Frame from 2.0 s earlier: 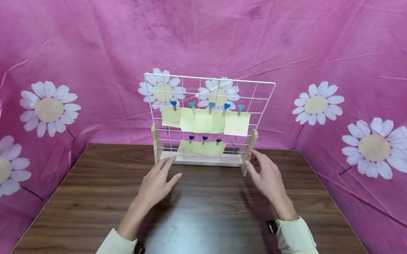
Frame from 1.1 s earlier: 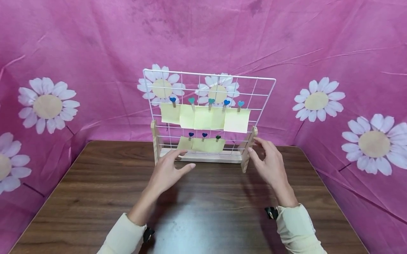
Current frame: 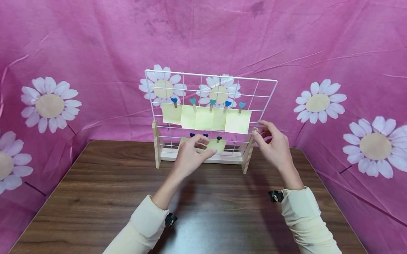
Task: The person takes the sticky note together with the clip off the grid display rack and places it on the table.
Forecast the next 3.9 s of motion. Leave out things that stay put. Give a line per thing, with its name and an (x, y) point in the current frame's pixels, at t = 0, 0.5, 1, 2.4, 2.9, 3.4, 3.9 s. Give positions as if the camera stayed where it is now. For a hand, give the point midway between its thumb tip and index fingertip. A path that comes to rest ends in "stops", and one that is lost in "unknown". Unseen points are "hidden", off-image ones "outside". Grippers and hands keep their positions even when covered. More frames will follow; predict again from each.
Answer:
left hand: (217, 147) (226, 140) (229, 132) (233, 124) (232, 125) (231, 126) (227, 130)
right hand: (262, 127) (260, 121) (254, 113) (245, 102) (245, 102) (246, 103) (249, 101)

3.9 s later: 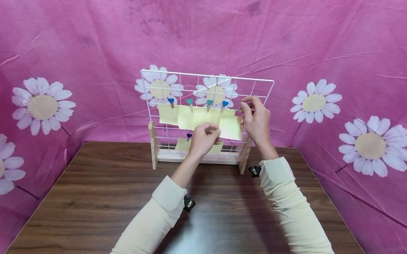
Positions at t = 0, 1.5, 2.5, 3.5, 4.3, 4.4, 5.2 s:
yellow sticky note: (230, 128) (189, 127) (169, 134) (155, 145) (147, 151) (147, 151) (143, 156)
light blue heart clip: (241, 109) (254, 129) (261, 141) (261, 153) (260, 163) (260, 165) (259, 171)
left hand: (224, 131) (179, 129) (159, 138) (146, 150) (139, 157) (139, 157) (134, 162)
right hand: (247, 101) (260, 122) (269, 136) (269, 150) (266, 160) (266, 161) (264, 167)

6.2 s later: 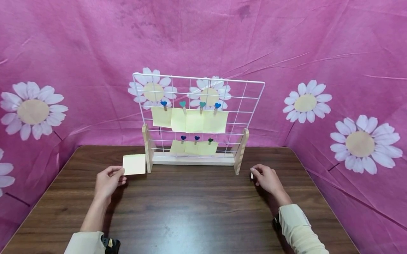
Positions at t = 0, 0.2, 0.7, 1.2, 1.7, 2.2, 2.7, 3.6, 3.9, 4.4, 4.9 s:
yellow sticky note: (134, 164) (134, 166) (132, 170) (131, 170) (133, 172) (132, 172) (125, 171) stops
left hand: (125, 170) (124, 171) (123, 177) (123, 179) (122, 178) (122, 177) (122, 173) (140, 164) (147, 162) (159, 154) (172, 148)
right hand: (256, 171) (256, 172) (255, 175) (254, 175) (254, 175) (255, 172) (259, 166) (251, 153) (247, 151) (242, 141) (237, 131)

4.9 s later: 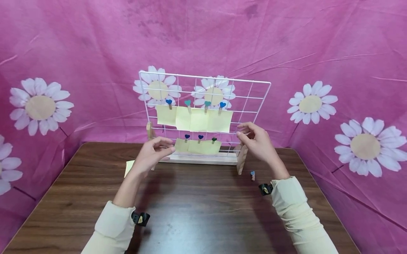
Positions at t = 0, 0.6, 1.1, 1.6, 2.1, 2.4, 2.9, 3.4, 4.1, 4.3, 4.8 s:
left hand: (176, 146) (193, 141) (203, 133) (207, 129) (212, 128) (213, 126) (215, 124) (217, 122) (217, 121) (217, 121) (213, 123)
right hand: (241, 131) (237, 120) (233, 110) (228, 105) (225, 102) (223, 101) (222, 102) (222, 101) (224, 103) (225, 101) (228, 101)

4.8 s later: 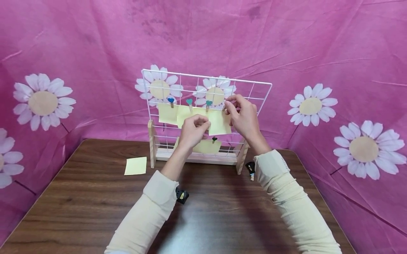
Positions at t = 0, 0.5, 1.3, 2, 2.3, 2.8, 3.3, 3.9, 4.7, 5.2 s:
yellow sticky note: (219, 123) (212, 124) (199, 126) (191, 127) (188, 129) (181, 132) (177, 135) (171, 139) (165, 143) (158, 148)
dark blue heart clip: (226, 109) (227, 111) (231, 116) (239, 124) (242, 129) (245, 136) (245, 140) (246, 147) (247, 155) (246, 158)
left hand: (214, 122) (205, 123) (191, 124) (183, 126) (179, 128) (173, 131) (169, 135) (163, 140) (157, 145) (149, 150)
right hand: (230, 100) (232, 103) (235, 111) (242, 117) (245, 123) (249, 130) (250, 135) (251, 143) (252, 152) (252, 154)

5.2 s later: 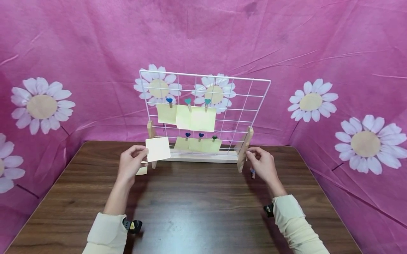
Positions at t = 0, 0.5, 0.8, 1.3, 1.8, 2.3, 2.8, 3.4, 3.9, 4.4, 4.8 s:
yellow sticky note: (158, 149) (149, 156) (146, 157) (143, 162) (140, 166) (140, 170) stops
dark blue heart clip: (247, 157) (249, 161) (248, 163) (248, 165) (248, 167) (249, 169) (249, 172) stops
left hand: (149, 151) (139, 158) (137, 160) (134, 164) (132, 168) (131, 171) stops
right hand: (252, 152) (255, 157) (254, 159) (253, 161) (253, 162) (254, 164) (253, 168) stops

